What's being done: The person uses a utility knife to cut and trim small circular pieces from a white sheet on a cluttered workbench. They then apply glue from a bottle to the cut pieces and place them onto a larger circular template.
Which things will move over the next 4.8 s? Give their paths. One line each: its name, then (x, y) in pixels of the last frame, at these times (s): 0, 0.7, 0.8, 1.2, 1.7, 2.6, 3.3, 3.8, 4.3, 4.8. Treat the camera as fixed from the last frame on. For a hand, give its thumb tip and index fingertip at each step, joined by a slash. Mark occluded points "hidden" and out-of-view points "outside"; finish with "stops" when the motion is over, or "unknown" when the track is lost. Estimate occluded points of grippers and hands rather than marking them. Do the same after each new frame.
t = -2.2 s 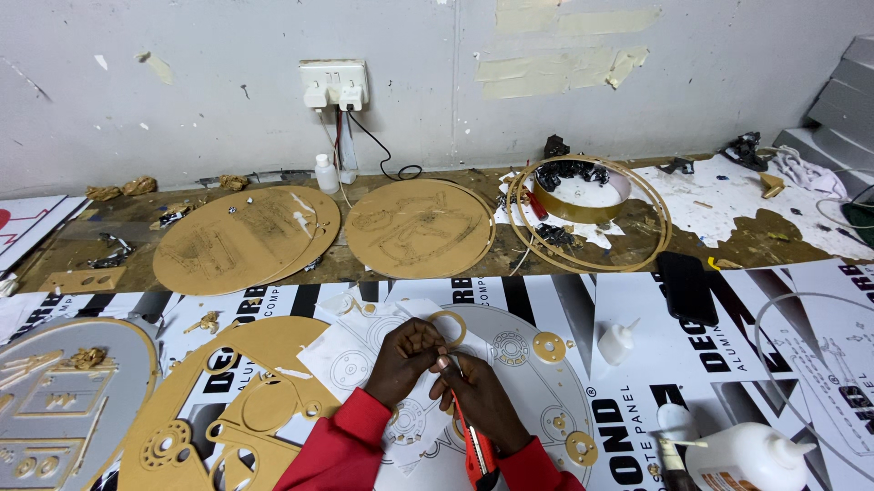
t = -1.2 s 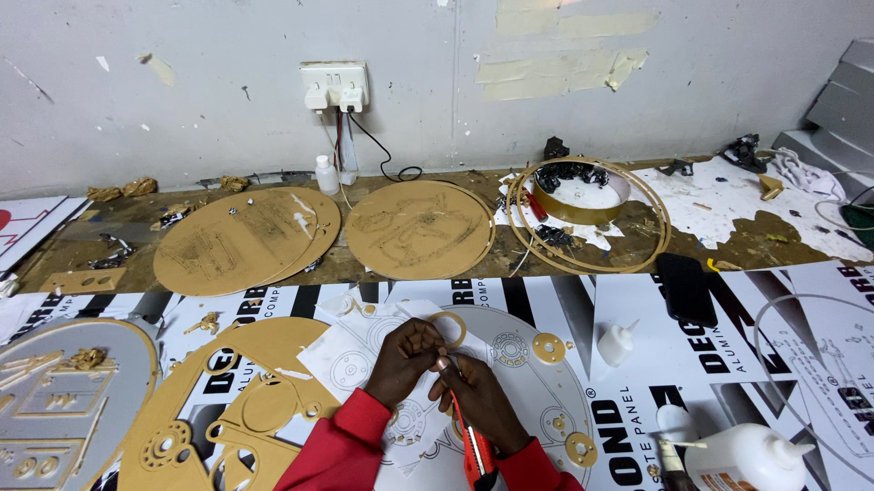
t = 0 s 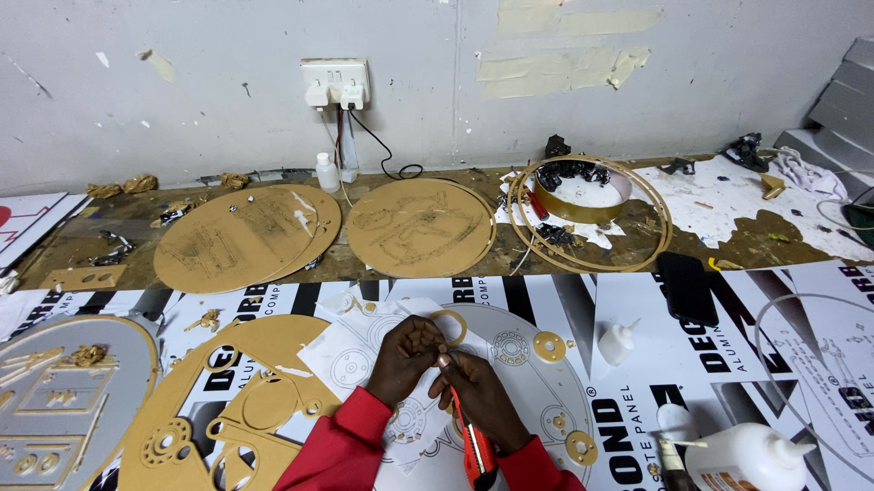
left hand: (443, 353)/(436, 337) (433, 338)/(426, 323) (433, 339)/(428, 322) (439, 348)/(434, 325) (440, 348)/(435, 325) (442, 351)/(434, 334) (438, 353)/(431, 336) (437, 356)/(430, 336) (442, 362)/(434, 338) (440, 354)/(433, 336)
right hand: (442, 356)/(426, 369) (449, 362)/(431, 360) (453, 364)/(431, 364) (446, 357)/(426, 370) (446, 359)/(427, 372) (444, 361)/(430, 379) (442, 363)/(426, 384) (441, 365)/(425, 386) (441, 359)/(435, 401) (452, 361)/(439, 396)

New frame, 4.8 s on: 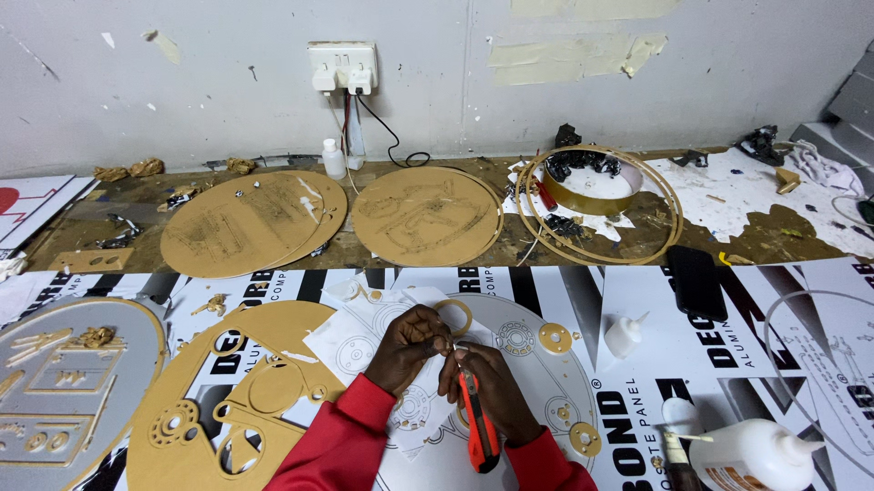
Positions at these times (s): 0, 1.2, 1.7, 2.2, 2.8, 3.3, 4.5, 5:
orange utility knife: (477, 413) (477, 416) (481, 416) (476, 414) (480, 414) (479, 415) (487, 399) (478, 384)
right hand: (458, 351)/(444, 386) (454, 354)/(439, 380) (453, 354)/(435, 385) (449, 351)/(436, 379) (452, 357)/(437, 371) (450, 351)/(436, 377) (458, 350)/(452, 395) (459, 347)/(456, 358)

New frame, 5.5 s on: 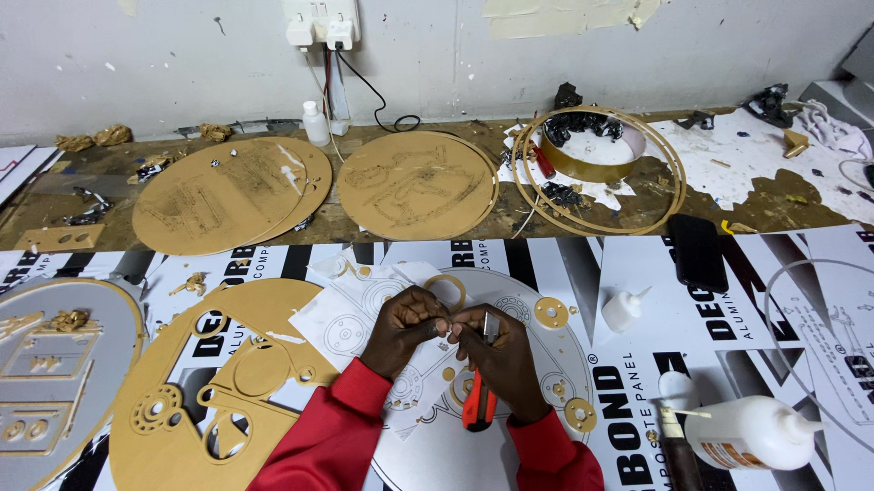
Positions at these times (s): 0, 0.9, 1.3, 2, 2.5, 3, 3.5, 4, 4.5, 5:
orange utility knife: (482, 379) (488, 386) (515, 382) (570, 375) stops
tiny round cut piece: (449, 326) (445, 319) (441, 318) (447, 327) (463, 327) stops
left hand: (447, 325)/(435, 312) (441, 318)/(432, 304) (435, 312)/(430, 302) (448, 320)/(444, 313) (461, 326)/(456, 318) (462, 326)/(456, 319) (466, 327)/(461, 313) (467, 329)/(461, 316) (466, 329)/(463, 318) (466, 331)/(464, 311)
right hand: (455, 323)/(449, 327) (466, 329)/(463, 334) (540, 320)/(546, 319) (539, 294)/(545, 288) (481, 330)/(474, 322) (467, 332)/(459, 325) (473, 327)/(468, 320) (474, 328)/(467, 325) (471, 328)/(465, 324) (473, 328)/(468, 331)

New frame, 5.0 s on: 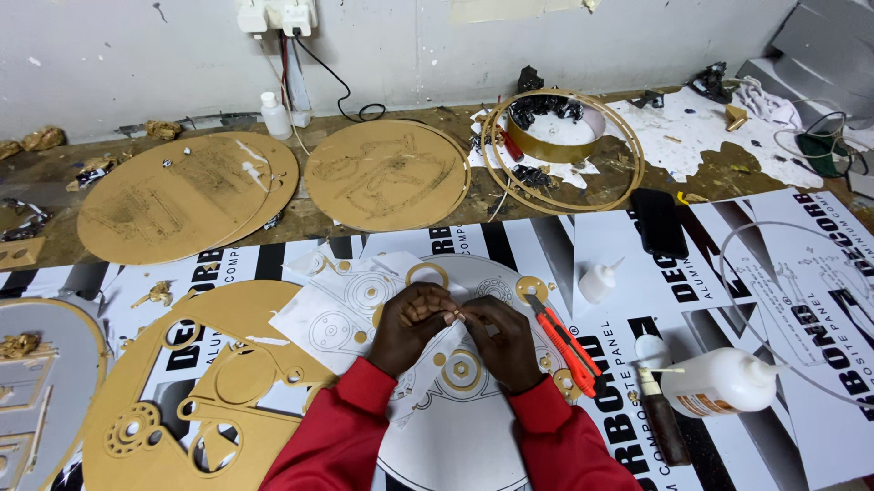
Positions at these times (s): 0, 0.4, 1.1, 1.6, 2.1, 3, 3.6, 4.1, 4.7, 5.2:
small white glue bottle: (598, 281) (598, 281) (598, 281) (598, 281) (598, 281) (595, 279) (540, 278) (546, 281) (538, 283) (525, 285)
tiny round cut piece: (456, 314) (455, 316) (452, 316) (456, 316) (453, 312) (439, 321) hidden hidden (475, 288) (477, 291)
left hand: (454, 315)/(449, 295) (452, 315)/(448, 297) (450, 310)/(447, 296) (454, 315)/(446, 300) (452, 309)/(443, 296) (445, 319)/(442, 314) (436, 314)/(441, 299) (467, 279)/(464, 263) (473, 287)/(473, 276) (473, 290)/(474, 279)
right hand: (462, 311)/(457, 314) (461, 313)/(459, 314) (456, 314)/(454, 313) (459, 315)/(458, 310) (458, 314)/(452, 304) (582, 276)/(589, 262) (521, 275)/(545, 261) (536, 271)/(545, 270) (524, 274)/(537, 273) (508, 281)/(521, 274)

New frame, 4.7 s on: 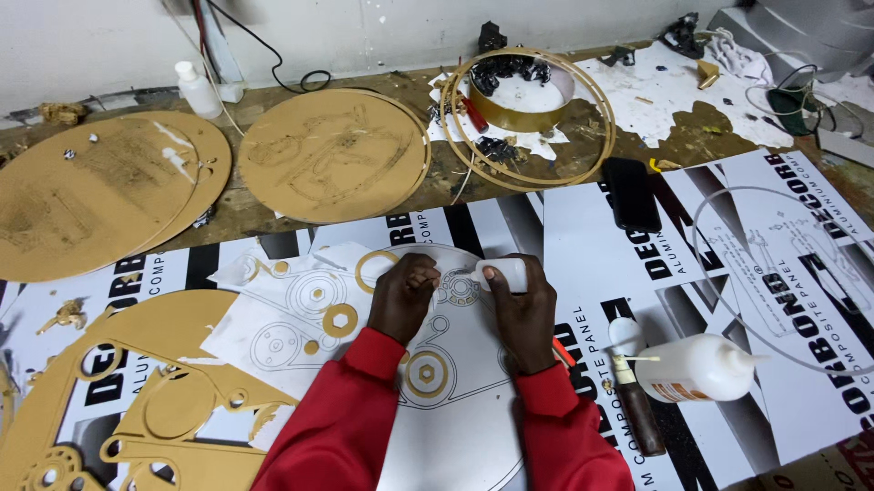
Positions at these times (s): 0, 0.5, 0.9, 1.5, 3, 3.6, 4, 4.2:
small white glue bottle: (503, 276) (487, 280) (485, 280) (484, 281) (539, 261) (533, 251) (574, 252) (566, 255)
right hand: (486, 267)/(501, 263) (469, 276)/(483, 266) (468, 277)/(481, 267) (467, 280)/(480, 269) (530, 254)/(536, 256) (522, 264)/(547, 251) (566, 257)/(586, 244) (558, 261)/(580, 246)

